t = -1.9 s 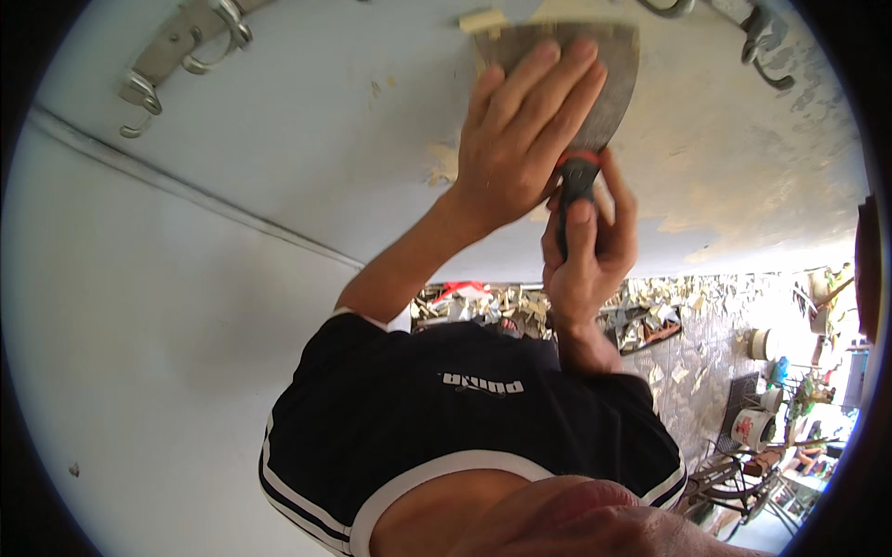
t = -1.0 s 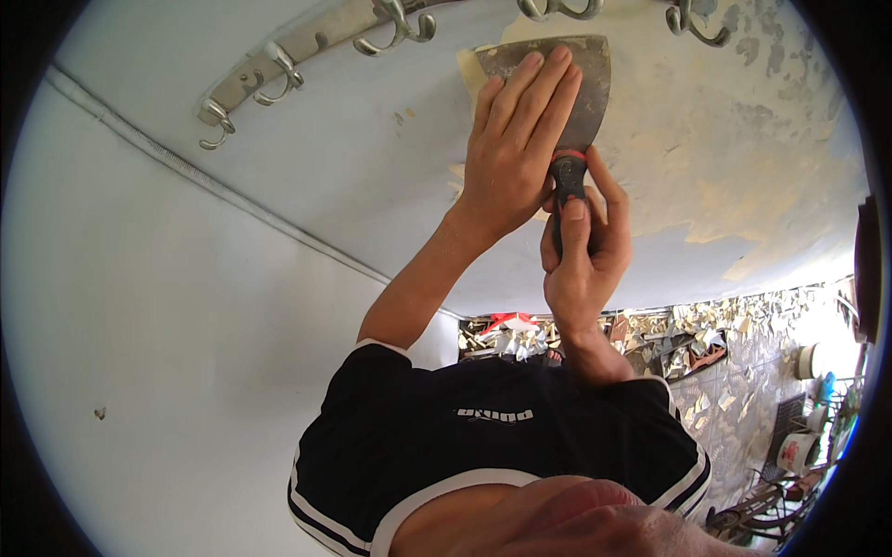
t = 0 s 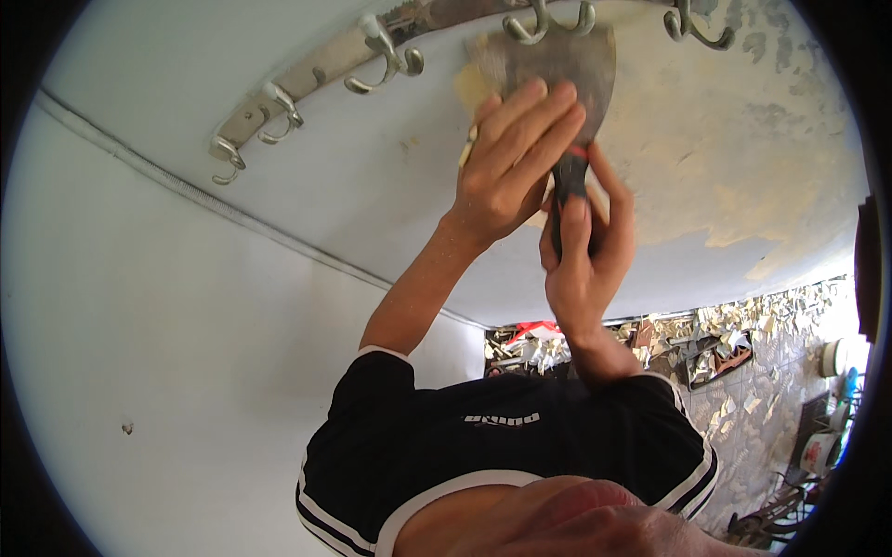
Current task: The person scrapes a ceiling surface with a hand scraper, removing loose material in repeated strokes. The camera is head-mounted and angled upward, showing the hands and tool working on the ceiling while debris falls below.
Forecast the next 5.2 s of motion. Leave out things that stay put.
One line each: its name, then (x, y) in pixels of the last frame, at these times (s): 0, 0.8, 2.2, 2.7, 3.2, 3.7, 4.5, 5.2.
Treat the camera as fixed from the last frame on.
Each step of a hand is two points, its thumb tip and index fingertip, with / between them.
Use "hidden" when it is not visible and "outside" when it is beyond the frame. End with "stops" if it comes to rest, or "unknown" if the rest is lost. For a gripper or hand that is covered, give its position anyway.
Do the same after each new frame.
metal scraper with black and red handle: (569, 116) (587, 202) (548, 197) (548, 204) (518, 173) (519, 189) (470, 151) (531, 197)
left hand: (565, 155)/(576, 116) (581, 232)/(591, 196) (577, 205)/(569, 172) (567, 198)/(561, 164) (545, 171)/(531, 129) (538, 180)/(532, 140) (495, 155)/(477, 102) (567, 196)/(523, 156)
right hand: (582, 199)/(592, 152) (601, 263)/(612, 223) (577, 261)/(582, 220) (573, 260)/(578, 225) (555, 238)/(563, 194) (545, 239)/(555, 199) (508, 221)/(515, 178) (582, 246)/(569, 206)

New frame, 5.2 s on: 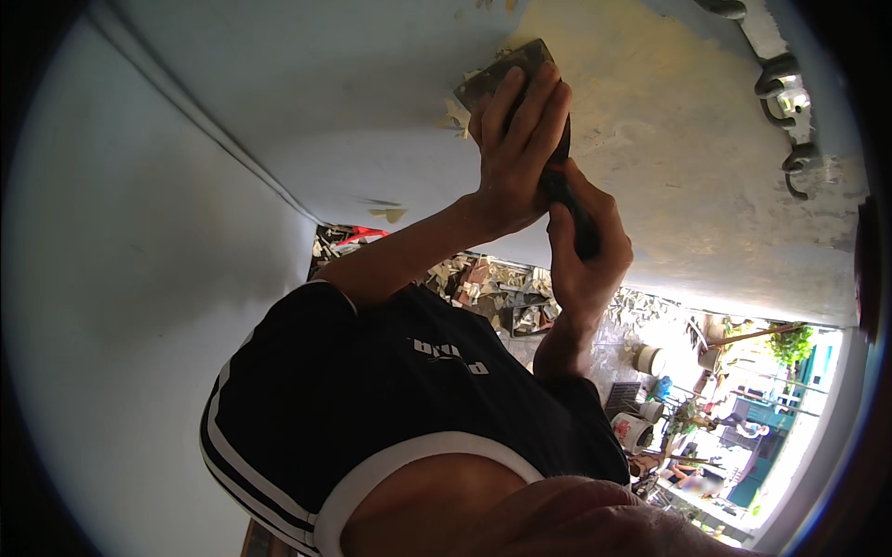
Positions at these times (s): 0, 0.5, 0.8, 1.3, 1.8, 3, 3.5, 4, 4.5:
metal scraper with black and red handle: (535, 134) (551, 137) (542, 122) (515, 70) (554, 86) (493, 103) (530, 32) (513, 65) (587, 84)
left hand: (572, 155)/(571, 96) (575, 144)/(586, 93) (571, 128)/(577, 75) (552, 85)/(553, 23) (574, 119)/(615, 83) (518, 113)/(561, 95) (538, 65)/(595, 42) (529, 87)/(589, 65) (596, 110)/(652, 98)
right hand: (561, 209)/(573, 167) (558, 205)/(574, 164) (555, 192)/(571, 151) (535, 153)/(554, 107) (538, 183)/(567, 142) (469, 169)/(499, 138) (488, 127)/(524, 90) (489, 144)/(520, 109) (555, 167)/(575, 131)

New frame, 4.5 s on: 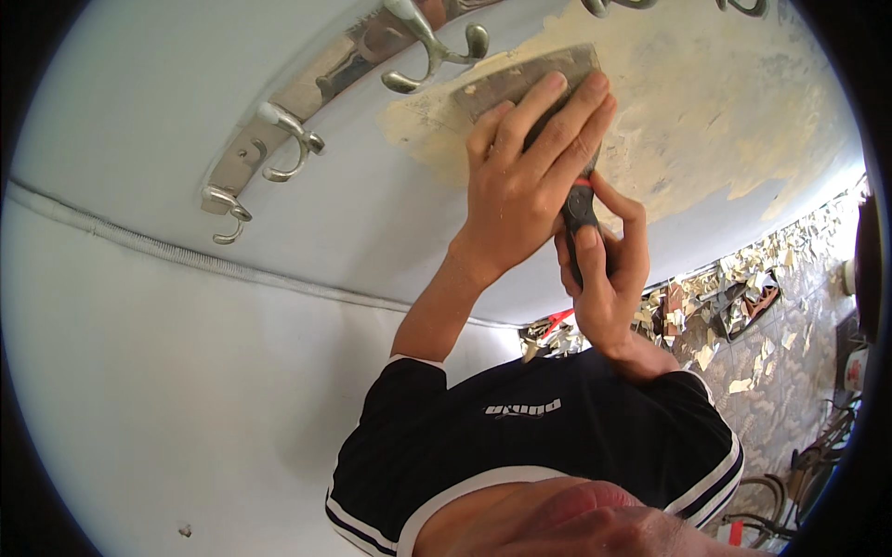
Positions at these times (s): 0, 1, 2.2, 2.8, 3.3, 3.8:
metal scraper with black and red handle: (563, 142) (589, 126) (575, 94) (524, 97) (525, 94) (611, 80)
left hand: (585, 154)/(605, 105) (617, 132)/(633, 84) (581, 126)/(596, 95) (538, 128)/(551, 89) (541, 117)/(546, 69) (540, 40)/outside
right hand: (590, 222)/(594, 175) (621, 209)/(622, 162) (613, 177)/(608, 130) (561, 178)/(562, 128) (582, 161)/(572, 120) (658, 149)/(645, 112)

